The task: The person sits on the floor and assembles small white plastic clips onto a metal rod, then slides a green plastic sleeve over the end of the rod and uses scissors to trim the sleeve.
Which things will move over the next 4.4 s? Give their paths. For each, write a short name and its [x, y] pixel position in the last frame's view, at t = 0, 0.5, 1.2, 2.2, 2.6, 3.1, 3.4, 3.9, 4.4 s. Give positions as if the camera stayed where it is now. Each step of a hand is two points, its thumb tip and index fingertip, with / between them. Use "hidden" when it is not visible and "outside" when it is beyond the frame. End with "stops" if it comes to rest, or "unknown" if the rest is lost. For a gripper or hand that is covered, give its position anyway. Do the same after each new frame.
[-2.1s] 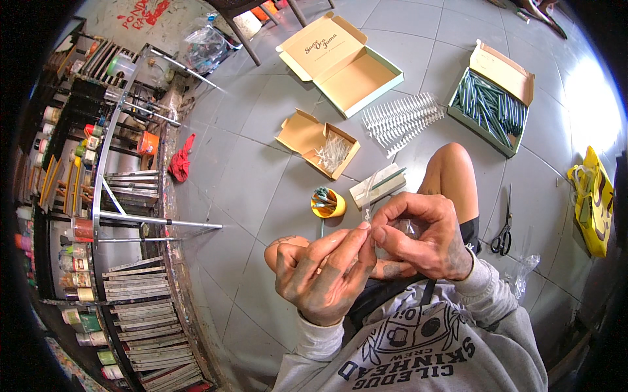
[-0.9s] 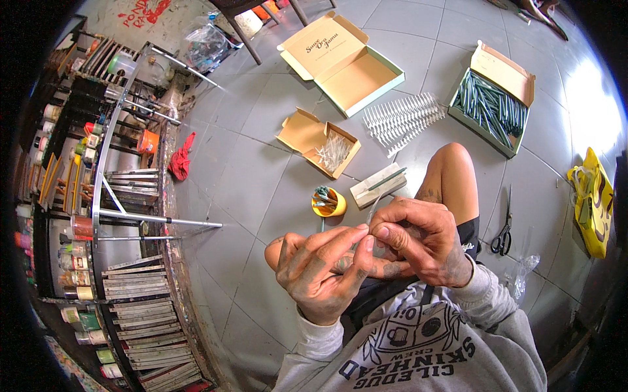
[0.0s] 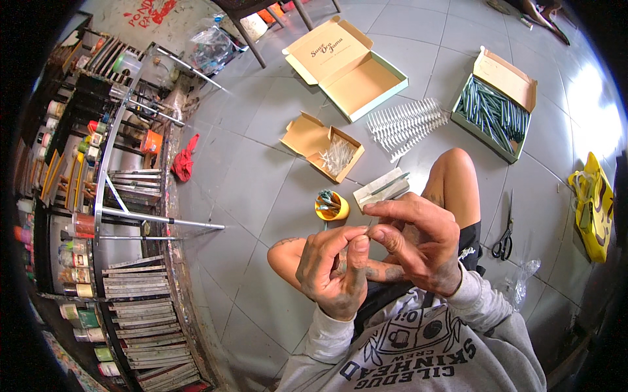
white decal strip: [371, 224] [379, 214] [391, 200] [383, 198] [380, 198] hidden hidden hidden [375, 206]
left hand: [365, 236]/[359, 230] [365, 236]/[356, 230] [362, 238]/[353, 234] [367, 241]/[364, 236] [364, 237]/[362, 232] [361, 233]/[353, 228] [362, 234]/[352, 228] [361, 237]/[353, 230] [356, 245]/[357, 239]
right hand: [374, 238]/[376, 212] [380, 235]/[381, 218] [378, 252]/[380, 226] [381, 249]/[384, 228] [381, 239]/[382, 218] [376, 241]/[375, 222] [376, 243]/[374, 222] [382, 240]/[373, 227] [384, 238]/[374, 236]

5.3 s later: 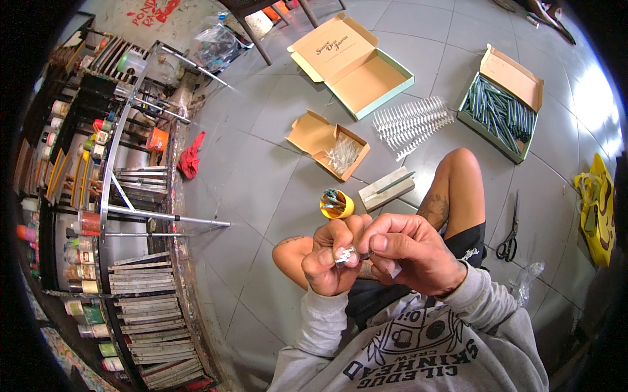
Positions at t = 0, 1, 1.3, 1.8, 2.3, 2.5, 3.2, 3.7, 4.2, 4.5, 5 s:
white decal strip: [351, 255] [333, 248] [330, 248] [323, 249] [314, 248] [309, 249] [298, 251] [296, 253] stops
clear backing film: [367, 255] [362, 241] [360, 240] [362, 239] [359, 238] stops
left hand: [327, 257]/[336, 257] [292, 256]/[308, 261] [292, 257]/[302, 262] [280, 255]/[294, 262] [275, 253]/[285, 261] [270, 255]/[281, 262] [267, 262]/[272, 264] [268, 263]/[271, 265] [265, 264]/[269, 266] stops
right hand: [377, 237]/[363, 248] [377, 230]/[365, 240] [376, 228]/[365, 239] [376, 225]/[365, 233] [380, 222]/[368, 230] [381, 222]/[368, 229] [385, 217]/[374, 225] [387, 215]/[377, 223] [390, 215]/[381, 223] stops

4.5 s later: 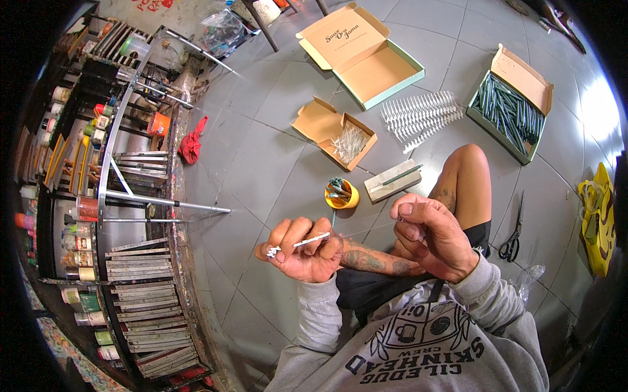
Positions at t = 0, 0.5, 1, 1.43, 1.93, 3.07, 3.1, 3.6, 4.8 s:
white decal strip: [299, 243] [297, 244] [297, 244] [296, 244] [295, 244] [297, 242] [299, 241] [379, 245] [412, 252]
clear backing film: [366, 229] [366, 229] [366, 228] [367, 228] [369, 228] [421, 214] [428, 214] hidden hidden
left hand: [266, 250]/[272, 256] [265, 252]/[271, 257] [266, 252]/[271, 257] [260, 252]/[270, 258] [258, 251]/[267, 259] [258, 250]/[269, 256] [260, 250]/[270, 256] [368, 246]/[371, 243] [404, 253]/[409, 254]
right hand: [405, 206]/[394, 215] [406, 207]/[396, 214] [407, 206]/[396, 213] [408, 205]/[397, 213] [410, 206]/[398, 212] [438, 203]/[430, 206] [447, 203]/[439, 206] [528, 266]/[534, 262] [422, 267]/[416, 254]

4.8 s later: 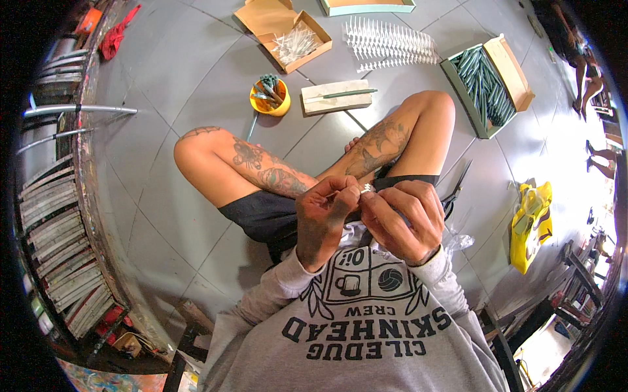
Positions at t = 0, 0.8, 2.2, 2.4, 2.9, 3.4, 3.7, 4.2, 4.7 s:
white decal strip: [366, 189] [360, 189] [537, 158] [544, 160] [537, 158] [490, 132] [461, 117] [378, 97] [355, 99]
left hand: [355, 188]/[359, 190] [353, 187]/[358, 189] [481, 163]/[493, 158] [485, 167]/[495, 158] [480, 162]/[483, 157] [443, 151]/[439, 145] [420, 139]/[414, 139] [356, 104]/[351, 108] [336, 103]/[333, 108]
right hand: [375, 212]/[378, 195] [377, 213]/[371, 194] [593, 160]/[581, 147] [596, 162]/[585, 148] [591, 159]/[580, 146] [559, 137]/[549, 136] [517, 116]/[510, 116] [402, 99]/[400, 101] [379, 97]/[378, 99]

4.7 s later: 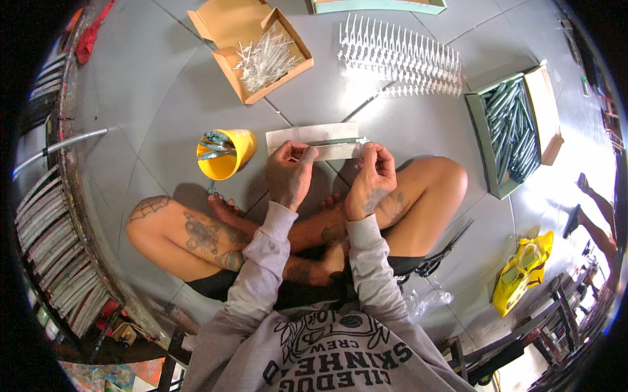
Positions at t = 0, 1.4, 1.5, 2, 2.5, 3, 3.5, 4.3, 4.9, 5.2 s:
right hand: [373, 146]/[371, 146] [363, 148]/[362, 149] [363, 148]/[362, 149] [361, 147]/[361, 149] [361, 146]/[360, 148] [361, 146]/[360, 148] [359, 143]/[360, 145] stops

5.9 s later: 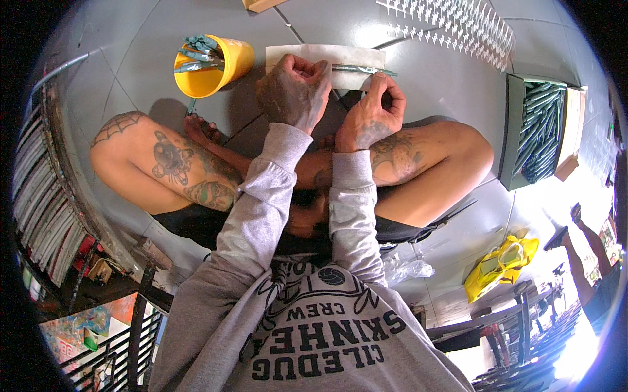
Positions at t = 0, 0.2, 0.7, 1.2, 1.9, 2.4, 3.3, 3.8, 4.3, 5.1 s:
white decal strip: [352, 69] [352, 69] [352, 69] [352, 68] [344, 67] [341, 64] [346, 66] [347, 64] [346, 64] [364, 139]
dark green pen: [355, 69] [355, 69] [355, 69] [355, 69] [355, 69] [355, 69] [355, 69] [355, 69] [356, 70] [367, 194]
left hand: [324, 64]/[310, 73] [324, 63]/[309, 72] [326, 64]/[309, 71] [325, 66]/[304, 72] [314, 66]/[288, 74] [313, 61]/[287, 72] [320, 63]/[295, 71] [318, 62]/[294, 71] [320, 62]/[294, 71] [350, 168]/[348, 120]
right hand: [382, 76]/[380, 79] [382, 75]/[381, 79] [380, 74]/[382, 80] [375, 72]/[376, 79] [370, 69]/[378, 76] [369, 68]/[378, 75] [351, 64]/[394, 68] [359, 62]/[391, 67] [358, 65]/[384, 64] [420, 136]/[420, 108]

